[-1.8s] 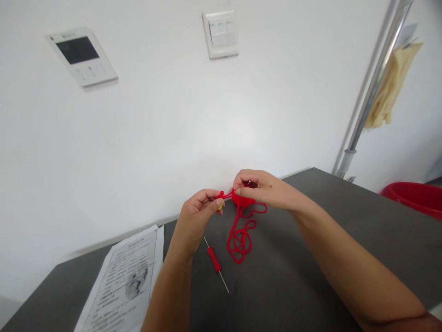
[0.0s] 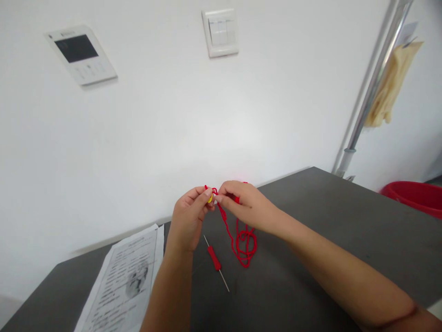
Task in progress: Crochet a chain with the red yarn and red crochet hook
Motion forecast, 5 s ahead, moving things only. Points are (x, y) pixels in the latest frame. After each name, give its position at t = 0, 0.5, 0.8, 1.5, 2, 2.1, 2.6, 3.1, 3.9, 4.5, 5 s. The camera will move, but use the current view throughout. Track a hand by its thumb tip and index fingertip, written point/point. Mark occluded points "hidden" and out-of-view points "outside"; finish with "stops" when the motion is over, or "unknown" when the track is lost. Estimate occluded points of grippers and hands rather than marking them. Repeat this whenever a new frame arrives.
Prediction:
red yarn crochet piece with yellow stitch marker: (213, 194) (210, 194) (212, 194) (235, 200) (235, 200) (232, 200) (227, 196) (227, 198) (240, 202) (233, 198) (231, 197)
left hand: (216, 189)/(215, 195) (213, 188)/(212, 196) (218, 191)/(214, 201) (241, 200)/(238, 209) (241, 202)/(239, 209) (239, 200)/(238, 206) (228, 199)/(227, 196) (231, 196)/(228, 204) (237, 205)/(235, 214) (235, 199)/(236, 203) (234, 199)/(234, 201)
right hand: (216, 198)/(223, 209) (211, 207)/(222, 204) (221, 186)/(234, 201) (240, 166)/(255, 182) (241, 166)/(257, 181) (241, 167)/(256, 183) (236, 170)/(252, 187) (236, 170)/(251, 187) (236, 168)/(249, 180) (242, 162)/(254, 182) (241, 161)/(252, 183)

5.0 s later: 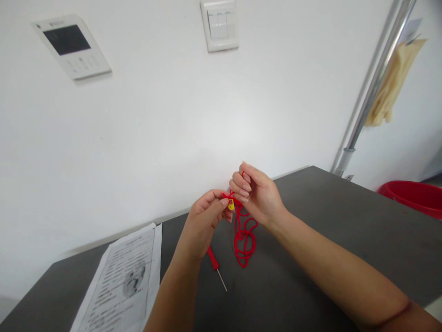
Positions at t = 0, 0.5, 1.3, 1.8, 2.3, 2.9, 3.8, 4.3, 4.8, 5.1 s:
red yarn crochet piece with yellow stitch marker: (229, 197) (215, 196) (220, 208) (219, 204) (218, 201) (218, 199) (219, 190) (219, 189) (216, 194) (215, 197)
left hand: (232, 200)/(232, 201) (219, 198)/(219, 203) (221, 203)/(217, 214) (220, 199)/(218, 211) (219, 194)/(217, 207) (223, 206)/(220, 204) (219, 197)/(220, 198) (212, 194)/(217, 203) (211, 192)/(213, 201) (214, 197)/(217, 206)
right hand: (239, 160)/(251, 183) (221, 190)/(217, 196) (224, 208)/(240, 213) (221, 198)/(234, 207) (221, 198)/(234, 208) (221, 195)/(233, 212) (221, 190)/(229, 207) (219, 189)/(224, 202) (219, 193)/(220, 207) (218, 196)/(225, 210)

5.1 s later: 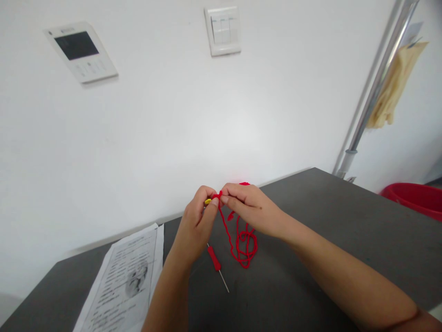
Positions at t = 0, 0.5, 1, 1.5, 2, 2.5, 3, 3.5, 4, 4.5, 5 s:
red yarn crochet piece with yellow stitch marker: (218, 197) (220, 202) (219, 209) (218, 209) (217, 205) (216, 202) (215, 203) (214, 205) (215, 206) (216, 205) (218, 199)
left hand: (217, 198)/(220, 206) (221, 203)/(217, 218) (224, 206)/(220, 223) (223, 210)/(219, 220) (219, 204)/(216, 215) (219, 199)/(215, 211) (215, 198)/(215, 210) (210, 195)/(209, 213) (212, 201)/(209, 218) (210, 203)/(207, 220) (211, 199)/(211, 209)
right hand: (221, 197)/(228, 211) (222, 203)/(232, 214) (221, 206)/(235, 216) (219, 211)/(237, 215) (219, 199)/(234, 207) (220, 195)/(237, 205) (218, 204)/(221, 215) (216, 207)/(217, 215) (219, 208)/(218, 213) (217, 208)/(216, 212) (215, 201)/(219, 207)

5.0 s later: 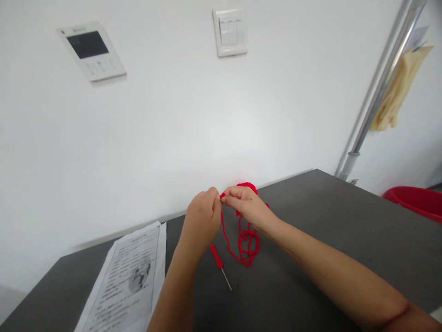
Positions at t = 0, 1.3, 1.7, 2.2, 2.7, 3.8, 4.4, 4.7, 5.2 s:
left hand: (216, 197)/(216, 207) (219, 200)/(215, 212) (219, 201)/(215, 213) (216, 198)/(213, 212) (213, 196)/(210, 209) (222, 197)/(226, 206) (217, 193)/(218, 205) (219, 197)/(218, 211) (219, 199)/(216, 212)
right hand: (220, 199)/(223, 205) (224, 205)/(222, 196) (224, 206)/(222, 192) (221, 202)/(224, 202) (217, 200)/(229, 208) (226, 184)/(221, 194) (223, 193)/(228, 205) (223, 200)/(230, 209) (222, 202)/(231, 210)

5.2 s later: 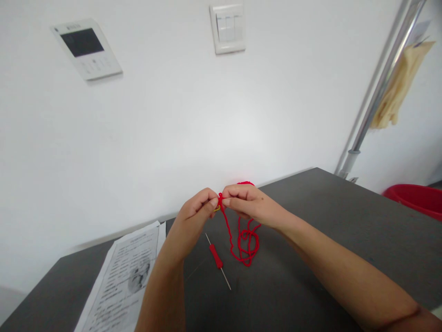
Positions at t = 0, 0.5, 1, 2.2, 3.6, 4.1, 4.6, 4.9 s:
left hand: (217, 199)/(214, 213) (217, 197)/(215, 212) (218, 193)/(218, 207) (217, 199)/(221, 208) (219, 196)/(221, 207) (220, 193)/(219, 204) (216, 195)/(218, 207) (220, 199)/(217, 212)

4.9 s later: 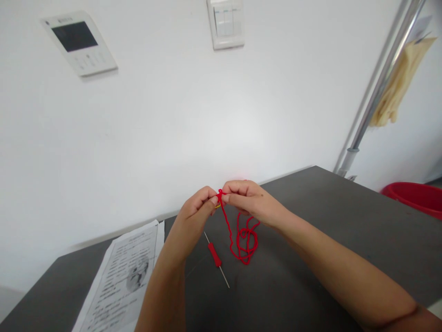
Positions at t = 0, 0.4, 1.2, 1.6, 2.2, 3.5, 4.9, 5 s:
left hand: (217, 197)/(214, 210) (218, 196)/(218, 209) (210, 189)/(214, 206) (212, 190)/(212, 210) (217, 193)/(215, 204) (217, 199)/(213, 212) (216, 196)/(218, 208) (216, 195)/(217, 209)

